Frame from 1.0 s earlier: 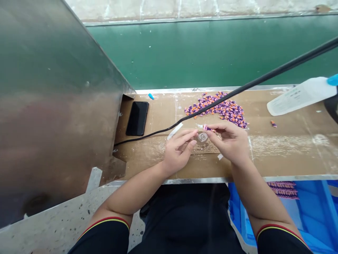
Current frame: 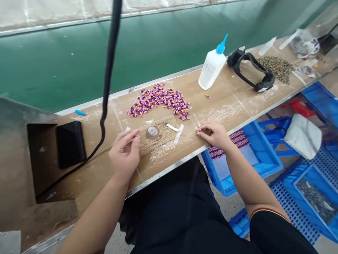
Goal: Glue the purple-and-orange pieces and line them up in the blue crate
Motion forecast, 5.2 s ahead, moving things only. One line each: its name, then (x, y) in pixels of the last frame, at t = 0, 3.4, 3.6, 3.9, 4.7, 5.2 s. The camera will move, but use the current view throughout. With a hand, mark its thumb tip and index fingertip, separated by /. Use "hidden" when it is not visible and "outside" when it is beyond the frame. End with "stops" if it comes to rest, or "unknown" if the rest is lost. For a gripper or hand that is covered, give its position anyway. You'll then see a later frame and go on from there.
purple-and-orange piece: hidden (148, 133) (148, 132) (147, 127) (129, 135) (127, 136)
small pink base: hidden hidden (68, 232) (120, 146) (125, 135) (125, 137)
right hand: (196, 133)/(197, 132) (149, 131)/(148, 134) (150, 130)/(148, 135) (149, 125)/(148, 128) (134, 137)/(125, 138) (133, 138)/(124, 140)

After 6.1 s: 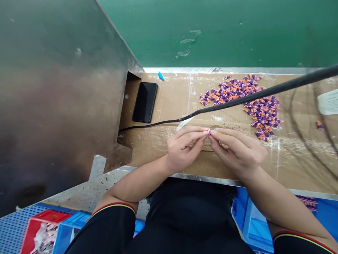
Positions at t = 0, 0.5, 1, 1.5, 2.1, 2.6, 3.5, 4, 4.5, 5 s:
purple-and-orange piece: (209, 132) (211, 130) (211, 131) (210, 138) (221, 133) (221, 132) (209, 135) (209, 137) (212, 133) (212, 134)
left hand: (205, 137)/(211, 134) (205, 141)/(216, 132) (206, 141)/(214, 132) (211, 143)/(210, 135) (206, 136)/(203, 128) (204, 132)/(203, 132) (206, 133)/(207, 135) (206, 136)/(209, 138) (207, 139)/(214, 133) (208, 141)/(213, 133)
right hand: (212, 135)/(205, 136) (213, 133)/(210, 135) (214, 134)/(212, 136) (212, 139)/(208, 141) (226, 134)/(221, 135) (222, 135)/(219, 136) (209, 138)/(209, 138) (209, 140)/(208, 145) (212, 136)/(212, 140) (210, 139)/(212, 138)

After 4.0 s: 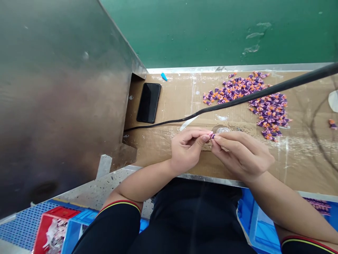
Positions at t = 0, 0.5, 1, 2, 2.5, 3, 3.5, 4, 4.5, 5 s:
purple-and-orange piece: (213, 136) (216, 132) (217, 133) (219, 134) (242, 157) (261, 177) (270, 194) (277, 207) (262, 192) (229, 181)
small pink base: (211, 135) (215, 131) (215, 131) (216, 133) hidden hidden hidden (275, 207) (260, 193) (227, 182)
left hand: (210, 136)/(213, 137) (211, 139)/(219, 132) (212, 141)/(218, 132) (207, 137)/(213, 126) (205, 136)/(209, 133) (209, 135)/(206, 131) (225, 137)/(209, 129) (248, 175)/(247, 175) (257, 195)/(269, 198) (229, 187)/(230, 182)
right hand: (213, 139)/(212, 144) (216, 135)/(216, 139) (214, 139)/(216, 138) (222, 136)/(219, 137) (233, 170)/(226, 175) (265, 180)/(261, 178) (269, 201)/(267, 203) (278, 204)/(271, 201) (270, 200)/(253, 187) (236, 186)/(224, 179)

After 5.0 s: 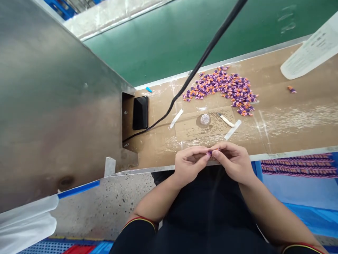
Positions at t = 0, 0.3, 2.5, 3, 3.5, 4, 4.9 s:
purple-and-orange piece: hidden hidden (204, 113) (203, 118) (202, 117) (195, 114) (190, 115)
small pink base: hidden hidden (125, 190) (189, 111) (187, 115) (186, 114) (182, 113)
left hand: (211, 157)/(211, 153) (205, 157)/(204, 153) (134, 187)/(120, 188) (188, 115)/(193, 110) (188, 117)/(190, 112) (188, 116)/(190, 112) (181, 114)/(186, 115)
right hand: (212, 152)/(208, 154) (205, 150)/(204, 154) (206, 112)/(206, 115) (206, 117)/(203, 120) (206, 116)/(202, 118) (199, 115)/(193, 112) (193, 119)/(188, 116)

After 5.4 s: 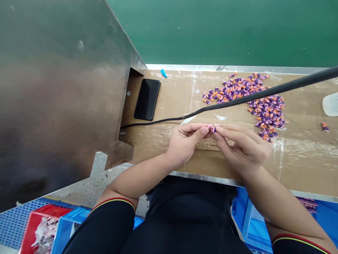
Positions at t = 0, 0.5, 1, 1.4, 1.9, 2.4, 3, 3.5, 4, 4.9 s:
purple-and-orange piece: (214, 129) (213, 129) (216, 128) (217, 127) (216, 126) (227, 143) (224, 162) (224, 160) (227, 164) (234, 178)
small pink base: (210, 127) (211, 128) (214, 127) (215, 127) (215, 126) (225, 143) (223, 163) (223, 162) (226, 164) (231, 182)
left hand: (211, 129)/(210, 127) (213, 132)/(213, 130) (213, 134)/(219, 129) (214, 137)/(220, 127) (212, 137)/(220, 126) (203, 133)/(214, 125) (210, 141)/(219, 135) (217, 144)/(223, 140) (214, 144)/(222, 139) (227, 181)/(229, 182)
right hand: (214, 133)/(213, 131) (213, 134)/(211, 132) (215, 132)/(214, 134) (216, 131)/(215, 133) (216, 130)/(215, 131) (231, 145)/(224, 144) (225, 163)/(222, 159) (221, 159)/(219, 160) (225, 165)/(222, 156) (234, 181)/(230, 176)

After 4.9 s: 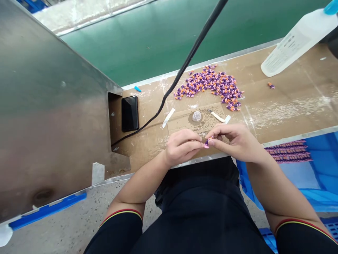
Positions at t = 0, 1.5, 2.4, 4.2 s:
purple-and-orange piece: (207, 142) (245, 167) hidden hidden
left hand: (204, 147)/(204, 146) (212, 128)/(209, 130) unknown
right hand: (204, 142)/(206, 143) (247, 168)/(243, 167) (255, 168)/(250, 167) (194, 107)/(194, 109)

